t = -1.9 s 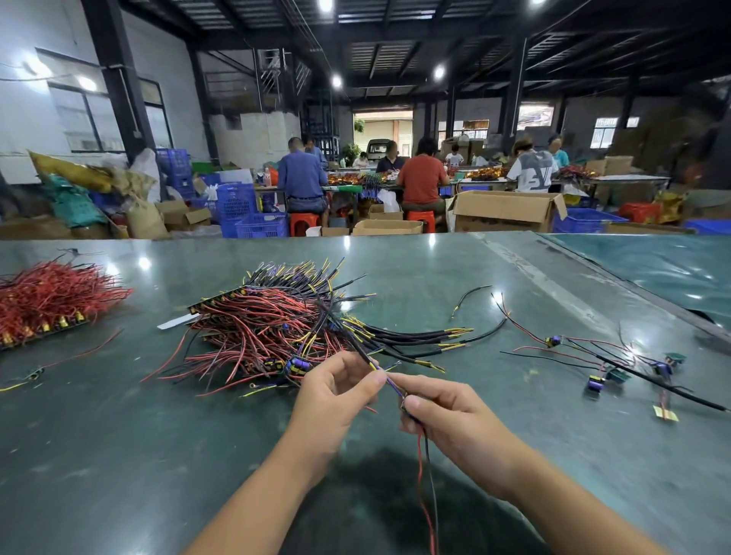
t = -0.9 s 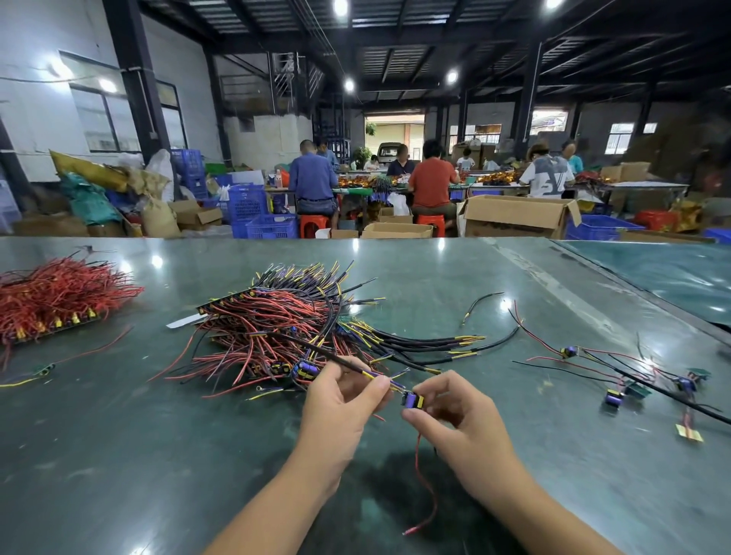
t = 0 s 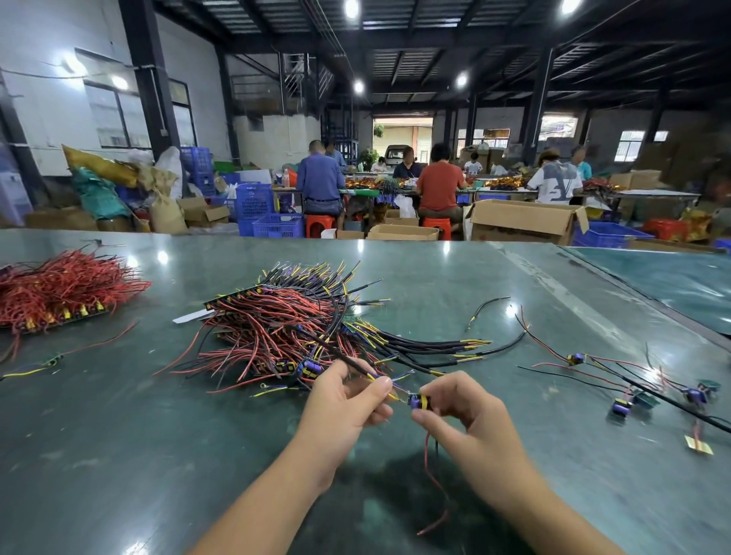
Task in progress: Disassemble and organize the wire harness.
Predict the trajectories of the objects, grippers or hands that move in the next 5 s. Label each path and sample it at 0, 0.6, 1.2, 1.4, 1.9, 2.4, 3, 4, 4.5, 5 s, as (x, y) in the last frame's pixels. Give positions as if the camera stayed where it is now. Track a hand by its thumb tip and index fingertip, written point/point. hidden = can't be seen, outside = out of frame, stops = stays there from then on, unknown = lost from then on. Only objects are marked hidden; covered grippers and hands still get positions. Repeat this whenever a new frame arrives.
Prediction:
circuit board harness with black cable and red lead: (419, 402) (407, 393) (406, 396) (389, 381) (388, 376) (404, 382) (394, 376) (578, 348) (650, 392) (567, 365)
left hand: (387, 382)/(377, 377) (401, 383)/(398, 379) (400, 391)/(402, 389) (383, 377)/(387, 374) (380, 368)/(391, 371) (397, 377)/(404, 376) (386, 375)/(392, 376) (429, 426)/(437, 357) (315, 374)/(327, 344) (316, 378)/(344, 369)
right hand: (411, 416)/(420, 403) (413, 410)/(413, 405) (428, 399)/(433, 412) (453, 385)/(470, 402) (506, 372)/(511, 401) (414, 396)/(415, 384) (480, 376)/(492, 404) (572, 345)/(567, 341) (601, 337)/(608, 337) (481, 421)/(464, 406)

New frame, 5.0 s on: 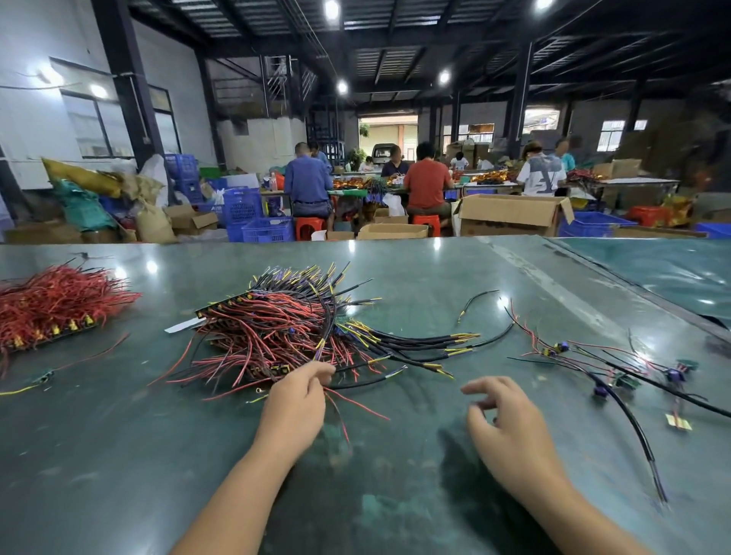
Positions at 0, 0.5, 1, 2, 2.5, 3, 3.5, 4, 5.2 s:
circuit board harness with black cable and red lead: (316, 375) (321, 382) (355, 347) (445, 406) (442, 410) (446, 401) (451, 399) (431, 423) (434, 401)
circuit board harness with yellow ring terminal: hidden hidden (342, 349) (427, 406) (427, 408) (407, 389) (310, 381) stops
left hand: (310, 380)/(337, 369) (322, 384)/(324, 370) (343, 363)/(344, 342) (438, 430)/(428, 409) (430, 421)/(432, 414) (412, 404)/(413, 393) (322, 366)/(290, 327) (411, 402)/(429, 382) (387, 380)/(412, 374)
right hand: (472, 412)/(455, 398) (509, 409)/(507, 389) (488, 401)/(469, 392) (433, 416)/(416, 403) (438, 422)/(431, 425) (442, 415)/(430, 408) (439, 406)/(427, 395) (419, 437)/(413, 413) (456, 403)/(444, 414)

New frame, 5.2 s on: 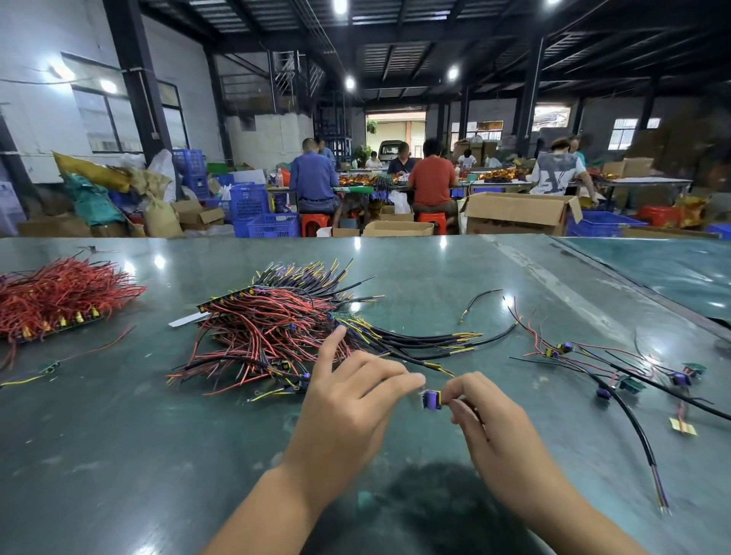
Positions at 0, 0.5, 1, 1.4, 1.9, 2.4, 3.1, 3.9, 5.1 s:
circuit board harness with black cable and red lead: (432, 399) (457, 401) (423, 380) (454, 340) (459, 376) (467, 385) (472, 378) (429, 422) (406, 419)
left hand: (385, 377)/(410, 371) (411, 409)/(417, 407) (372, 382)/(377, 378) (403, 385)/(409, 380) (414, 411)/(421, 416) (423, 425)/(432, 430) (439, 420)/(448, 413) (435, 409)/(438, 408) (403, 382)/(409, 386)
right hand: (455, 402)/(442, 412) (490, 396)/(474, 400) (514, 383)/(508, 387) (452, 379)/(437, 395) (453, 380)/(441, 368) (471, 371)/(443, 380) (456, 392)/(445, 383) (418, 441)/(421, 390) (414, 449)/(410, 387)

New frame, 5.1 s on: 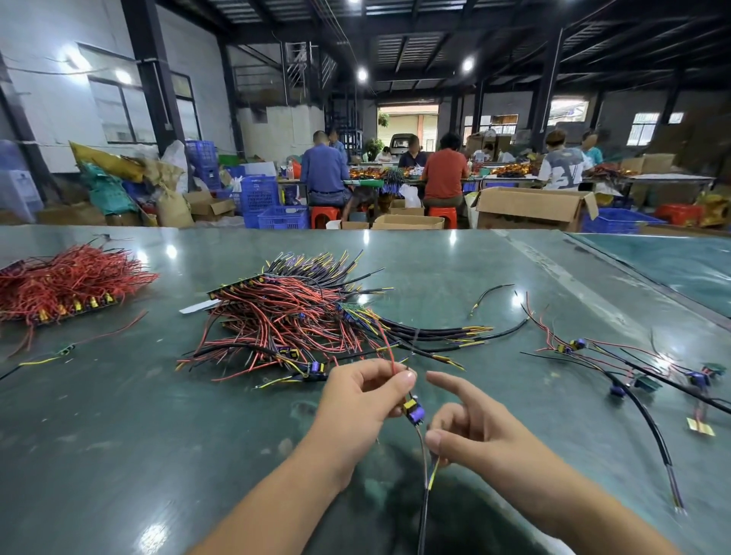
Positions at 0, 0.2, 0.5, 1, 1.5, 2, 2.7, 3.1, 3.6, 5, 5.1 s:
circuit board harness with black cable and red lead: (413, 410) (408, 395) (416, 402) (420, 392) (410, 408) (450, 405) (581, 345) (595, 353) hidden (609, 349) (609, 349)
circuit board harness with yellow ring terminal: (316, 368) (316, 368) (316, 368) (316, 368) (316, 368) (316, 368) (316, 368) (316, 368) (316, 368) (427, 382) (435, 381)
left hand: (412, 372)/(418, 377) (401, 361)/(407, 365) (410, 368)/(414, 374) (406, 366)/(412, 368) (371, 337)/(378, 346) (248, 294)/(252, 295) (269, 314)/(276, 319) (273, 317)/(277, 318) (259, 328)/(267, 313) (425, 392)/(435, 372) (437, 393)/(437, 371)
right hand: (421, 439)/(418, 377) (424, 429)/(419, 384) (413, 440)/(406, 397) (433, 432)/(413, 430) (418, 431)/(413, 450) (461, 420)/(459, 439) (601, 368)/(562, 356) (573, 359)/(541, 341) (562, 338)/(553, 312) (442, 356)/(423, 366) (441, 349)/(427, 364)

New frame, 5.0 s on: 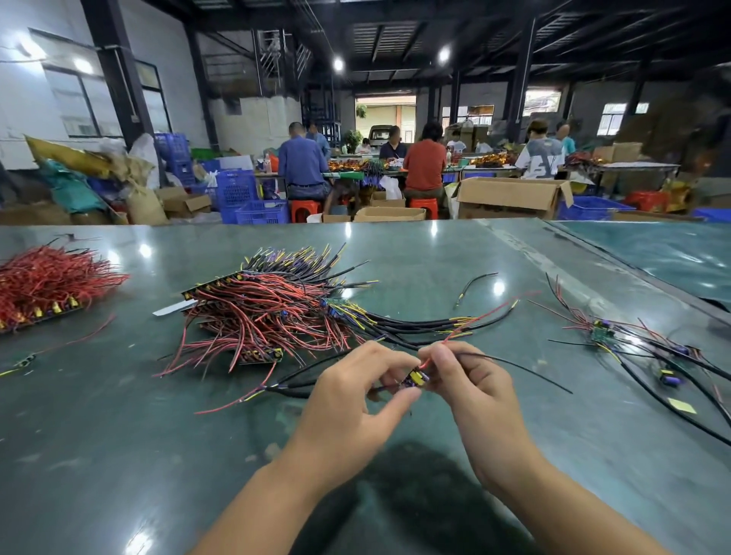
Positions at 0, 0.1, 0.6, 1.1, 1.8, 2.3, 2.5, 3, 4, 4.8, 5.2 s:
circuit board harness with yellow ring terminal: (418, 377) (426, 376) (513, 329) (456, 368) (393, 360) (382, 362) (386, 374) (367, 391) (392, 383) (389, 379) (378, 382)
left hand: (417, 388)/(427, 367) (429, 388)/(429, 365) (389, 361)/(395, 349) (421, 371)/(435, 437) (392, 360)/(397, 343) (359, 337)/(378, 348) (319, 325)/(338, 333) (277, 324)/(294, 327) (391, 375)/(386, 366) (390, 369)/(387, 364) (397, 386)/(398, 376)
right hand: (433, 349)/(413, 361) (432, 342)/(418, 359) (526, 313)/(515, 313) (440, 354)/(426, 358) (401, 367)/(395, 412) (415, 371)/(401, 404) (422, 382)/(411, 417) (403, 410)/(402, 439) (413, 409)/(404, 428) (413, 379)/(413, 410) (401, 386)/(426, 416)

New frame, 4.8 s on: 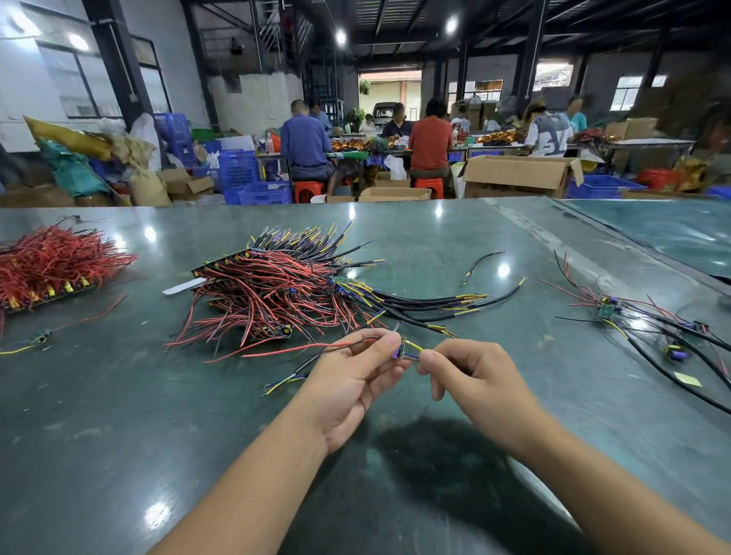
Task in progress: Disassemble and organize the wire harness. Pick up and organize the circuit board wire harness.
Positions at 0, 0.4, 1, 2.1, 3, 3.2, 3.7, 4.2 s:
circuit board harness with yellow ring terminal: (399, 350) (388, 354) (439, 304) (599, 299) stops
pair of black cables with yellow tips: (299, 372) (299, 372) (299, 372) (299, 372) (355, 354) (389, 342) (431, 322) (534, 275)
left hand: (399, 342)/(396, 338) (405, 358)/(407, 348) (407, 347)/(386, 315) (327, 334)/(329, 319) (363, 347)/(365, 331) (389, 350)/(385, 336) (410, 365)/(420, 374) (403, 347)/(415, 346)
right hand: (422, 352)/(421, 381) (410, 358)/(433, 388) (473, 334)/(462, 351) (487, 274)/(471, 265) (384, 344)/(369, 351) (383, 338)/(377, 351) (431, 307)/(424, 310) (527, 280)/(516, 287)

